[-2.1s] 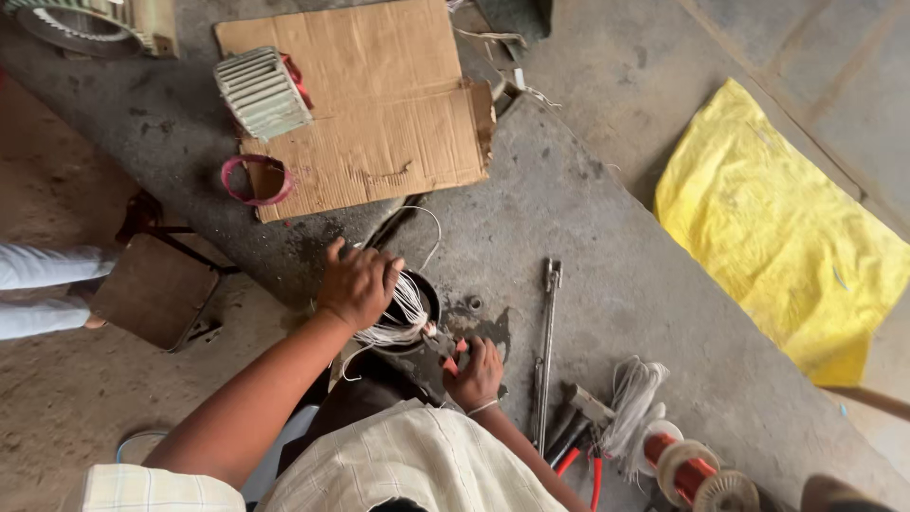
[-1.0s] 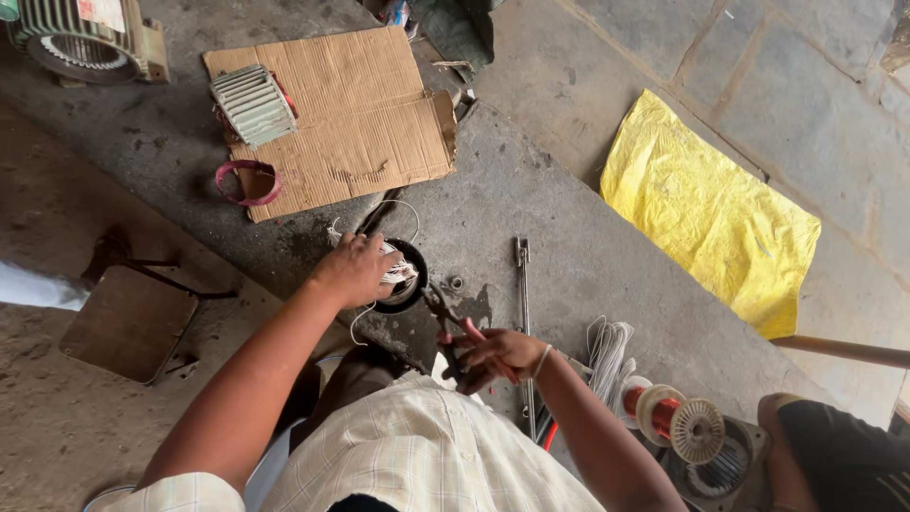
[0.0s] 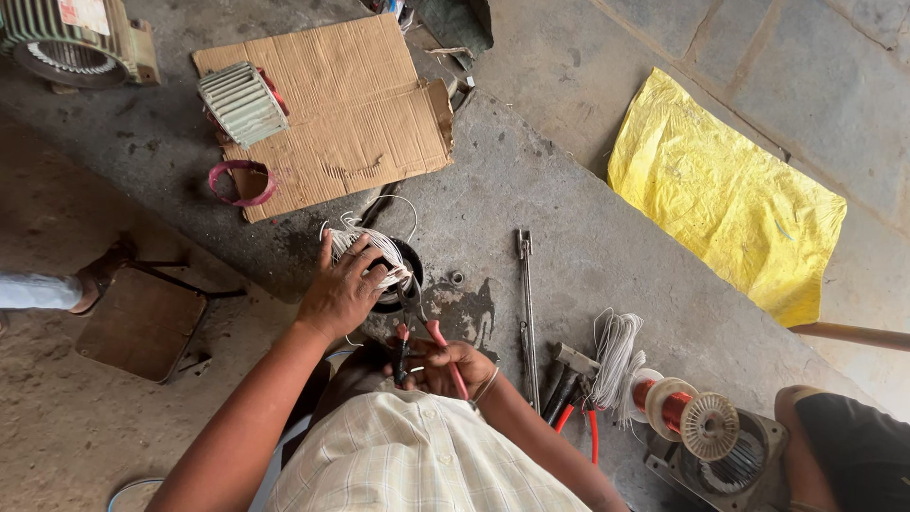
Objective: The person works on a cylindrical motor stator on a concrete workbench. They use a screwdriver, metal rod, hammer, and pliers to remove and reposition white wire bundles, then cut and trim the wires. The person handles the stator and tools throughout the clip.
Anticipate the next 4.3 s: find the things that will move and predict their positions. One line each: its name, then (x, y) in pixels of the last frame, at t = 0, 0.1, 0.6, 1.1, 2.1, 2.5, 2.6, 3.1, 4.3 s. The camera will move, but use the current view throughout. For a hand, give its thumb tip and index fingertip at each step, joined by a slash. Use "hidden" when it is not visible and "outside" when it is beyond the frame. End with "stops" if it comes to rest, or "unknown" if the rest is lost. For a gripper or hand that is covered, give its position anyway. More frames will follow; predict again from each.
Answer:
red-handled pliers: (419, 330) (419, 328) (418, 322) (428, 310) (464, 305) (462, 302) (460, 305) (440, 305) (444, 330)
white stator wire bundle: (370, 253) (369, 253) (368, 253) (374, 260) (392, 261) (384, 280) (380, 285) (358, 303) (358, 297)
left hand: (383, 288)/(383, 271) (382, 290)/(382, 272) (382, 288)/(381, 273) (383, 275)/(371, 258) (426, 228)/(409, 235) (422, 216)/(409, 241) (420, 217)/(409, 243) (382, 224)/(376, 251) (402, 325)/(386, 272)
right hand: (434, 358)/(394, 335) (433, 357)/(392, 334) (436, 340)/(397, 329) (434, 331)/(421, 321) (460, 325)/(474, 314) (483, 326)/(487, 308) (478, 332)/(477, 312) (456, 319)/(464, 295) (453, 342)/(472, 296)

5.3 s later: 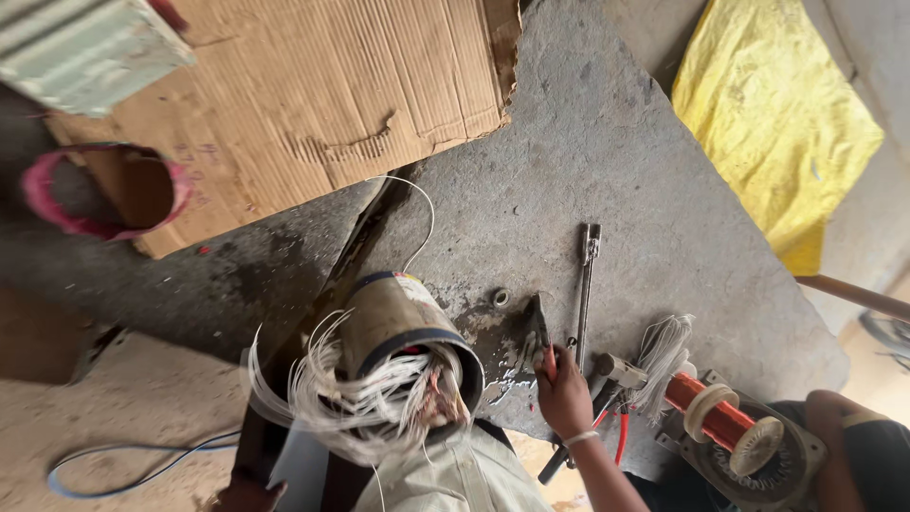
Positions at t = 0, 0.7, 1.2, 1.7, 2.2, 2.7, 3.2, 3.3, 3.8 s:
red-handled pliers: (545, 348) (539, 423) (534, 406) (545, 399) (514, 399) (481, 379) (531, 361) (530, 336) (529, 356)
white stator wire bundle: (363, 398) (367, 359) (378, 353) (390, 326) (391, 323) (368, 324) (330, 305) (325, 302) (373, 324)
left hand: (278, 450)/(233, 441) (454, 425)/(435, 379) (429, 423)/(441, 391) (477, 323)/(460, 320) (464, 317)/(458, 300) (444, 310)/(429, 285) (461, 341)/(412, 336) (444, 333)/(408, 334) (423, 345)/(393, 357)
right hand: (536, 367)/(552, 347) (572, 449)/(534, 412) (578, 417)/(539, 401) (598, 447)/(576, 409) (525, 405)/(518, 369) (474, 365)/(478, 330) (515, 365)/(521, 334) (515, 345)/(527, 319) (521, 367)/(548, 346)

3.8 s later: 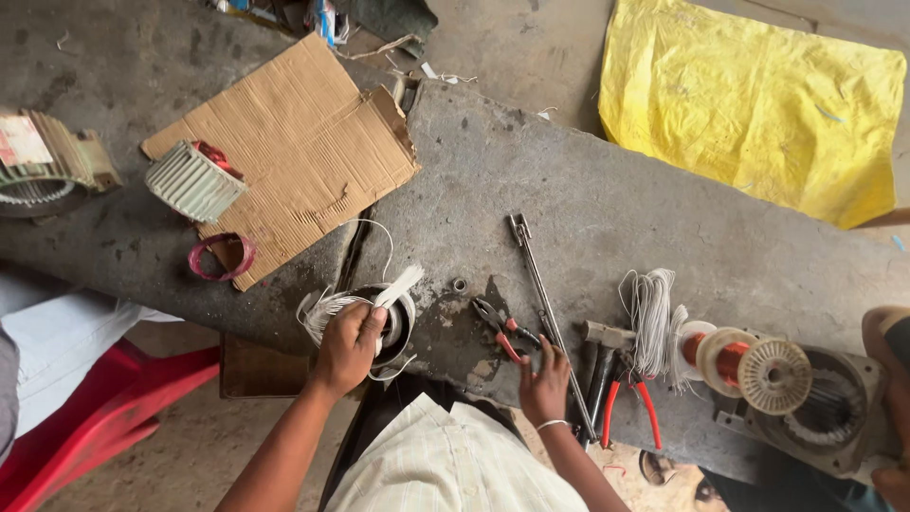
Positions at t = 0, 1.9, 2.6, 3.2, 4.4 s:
red-handled pliers: (503, 331) (503, 331) (503, 331) (556, 327) (421, 337)
white stator wire bundle: (355, 307) hidden (384, 232) (392, 222) (415, 210)
left hand: (382, 310)/(374, 328) (414, 285)/(402, 275) (381, 277)/(384, 277) (365, 255)/(352, 230) (405, 255)/(406, 249)

